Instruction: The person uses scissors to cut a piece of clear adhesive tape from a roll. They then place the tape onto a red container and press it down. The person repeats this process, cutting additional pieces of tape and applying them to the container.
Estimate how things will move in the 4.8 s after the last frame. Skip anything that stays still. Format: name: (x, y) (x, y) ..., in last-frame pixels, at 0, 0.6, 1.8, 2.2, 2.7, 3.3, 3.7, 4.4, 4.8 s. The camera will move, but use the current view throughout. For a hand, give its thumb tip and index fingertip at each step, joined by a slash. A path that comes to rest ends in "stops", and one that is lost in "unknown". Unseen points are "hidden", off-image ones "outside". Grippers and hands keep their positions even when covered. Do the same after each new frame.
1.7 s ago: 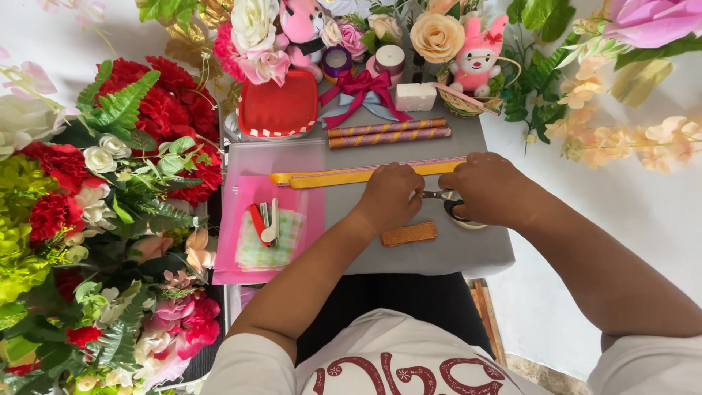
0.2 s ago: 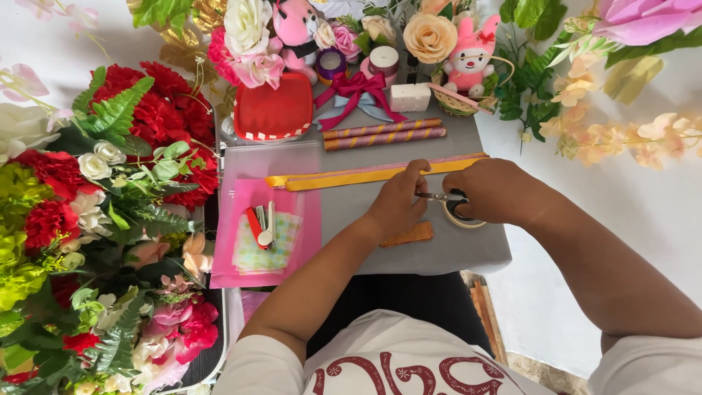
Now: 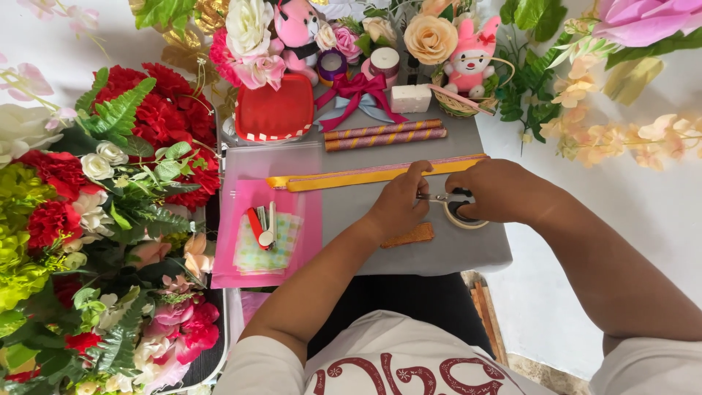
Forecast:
left hand: (423, 202)/(431, 172) (420, 200)/(425, 160) (305, 133)/(280, 102) (279, 143)/(266, 101) (280, 134)/(274, 100) (281, 139)/(274, 100) (286, 136)/(280, 100) (289, 137)/(280, 99) (323, 128)/(313, 117)

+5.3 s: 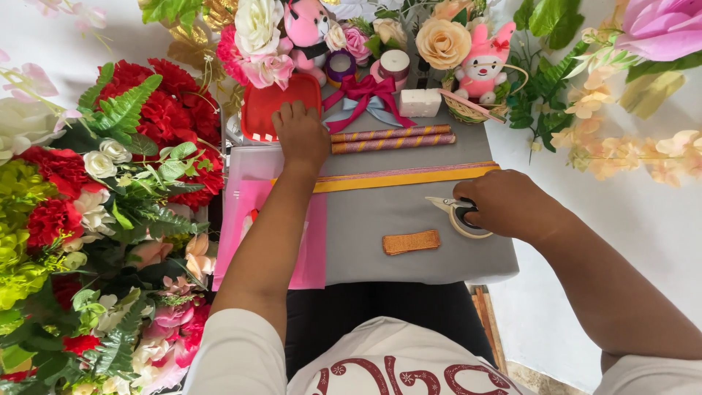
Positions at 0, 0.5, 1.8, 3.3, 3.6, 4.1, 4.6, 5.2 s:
black-handled scissors: (454, 205) (457, 204) (466, 202) (497, 213) (471, 206) (424, 193) (414, 193) (419, 197)
left hand: (317, 128)/(312, 121) (317, 131)/(309, 117) (421, 208)/(425, 206) (392, 190)/(396, 183) (386, 189)/(394, 185) (385, 193)/(395, 190) (386, 195)/(395, 192) (382, 189)/(389, 187)
right hand: (473, 218)/(461, 200) (476, 219)/(465, 203) (470, 220)/(467, 195) (486, 216)/(500, 217) (477, 219)/(459, 193) (438, 201)/(422, 182) (427, 201)/(413, 185) (432, 199)/(420, 190)

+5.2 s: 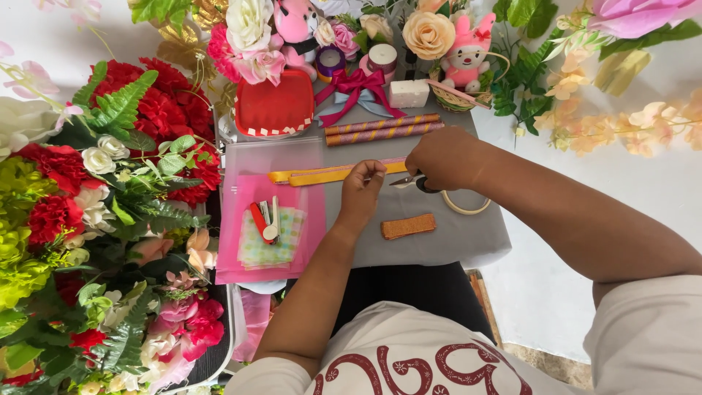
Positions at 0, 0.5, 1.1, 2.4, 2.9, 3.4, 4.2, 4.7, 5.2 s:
black-handled scissors: (416, 180) (414, 179) (416, 176) (420, 176) (413, 179) (423, 185) (443, 190) stops
left hand: (379, 175)/(386, 173) (393, 190)/(389, 161) (387, 186)/(376, 149) (394, 190)/(380, 143) (390, 186)/(366, 138) (382, 181)/(350, 140) (310, 87)/(269, 52) (308, 91)/(286, 43) (314, 95)/(287, 48)
right hand: (429, 182)/(416, 173) (425, 191)/(416, 174) (433, 179)/(415, 168) (425, 194)/(420, 171) (430, 182)/(418, 171) (436, 189)/(429, 181) (447, 200)/(449, 177) (443, 209)/(447, 186) (443, 209)/(445, 185)

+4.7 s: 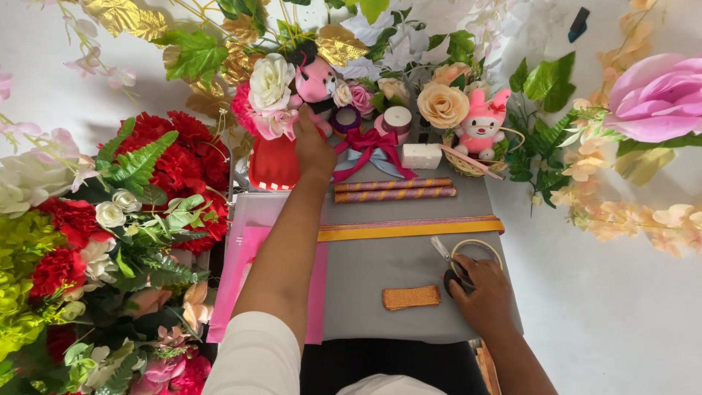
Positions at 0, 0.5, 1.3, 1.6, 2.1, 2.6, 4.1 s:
left hand: (322, 150)/(305, 106) (328, 152)/(305, 109) (320, 157)/(316, 133) (332, 154)/(317, 127) (338, 157)/(321, 123) (328, 143)/(323, 133) (322, 161)/(313, 144)

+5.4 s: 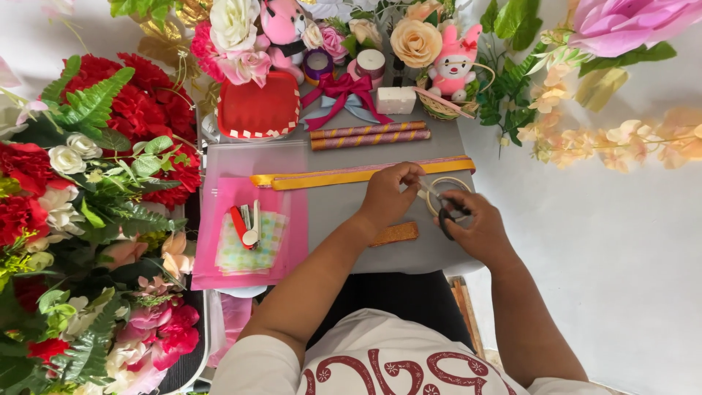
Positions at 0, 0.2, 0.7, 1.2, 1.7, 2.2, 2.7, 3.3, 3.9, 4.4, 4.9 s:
black-handled scissors: (445, 206) (449, 202) (447, 192) (444, 189) (445, 184) (448, 183) (430, 180) (425, 183) (428, 187) (435, 182) (428, 181)
left hand: (415, 187)/(423, 175) (412, 186)/(417, 181) (417, 183)/(421, 180) (417, 181)/(422, 177) (416, 184)/(418, 173) (403, 187)/(401, 167) (397, 186)/(392, 167) (400, 188)/(393, 166) (406, 196)/(400, 158) (401, 190)/(389, 150) (397, 187)/(387, 141)
right hand: (444, 224)/(442, 197) (454, 222)/(449, 193) (453, 206)/(444, 184) (450, 204)/(445, 187) (453, 199)/(442, 178) (454, 199)/(446, 177) (438, 193)/(430, 172) (435, 192)/(426, 178) (440, 196)/(432, 182) (449, 193)/(437, 172) (442, 189)/(427, 172)

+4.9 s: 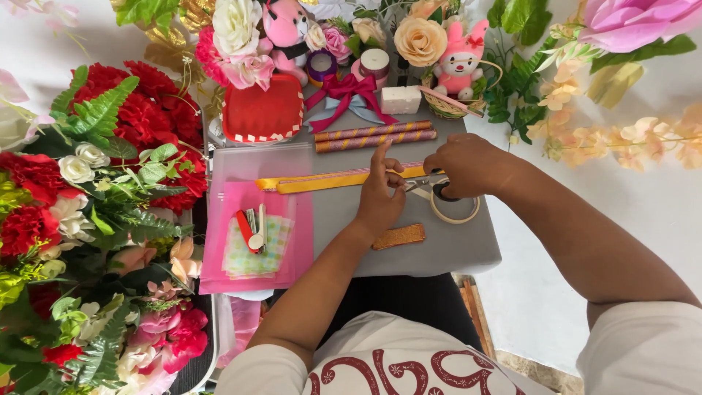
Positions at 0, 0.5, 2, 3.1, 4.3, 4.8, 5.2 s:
black-handled scissors: (431, 182) (428, 185) (445, 183) (436, 203) (376, 197) stops
small cut piece of tape: (389, 139) (390, 140) (404, 136) (268, 155) (180, 204) (178, 206) (189, 200)
left hand: (400, 189)/(388, 142) (401, 189)/(388, 144) (406, 192)/(403, 141) (288, 200)/(266, 158) (212, 238)/(188, 205) (201, 240)/(186, 207) (213, 236)/(194, 202)
right hand: (445, 190)/(430, 173) (441, 193)/(428, 177) (458, 195)/(447, 177) (455, 223)/(448, 200) (228, 118)/(227, 122) (229, 120)/(229, 102) (221, 205)/(214, 196)

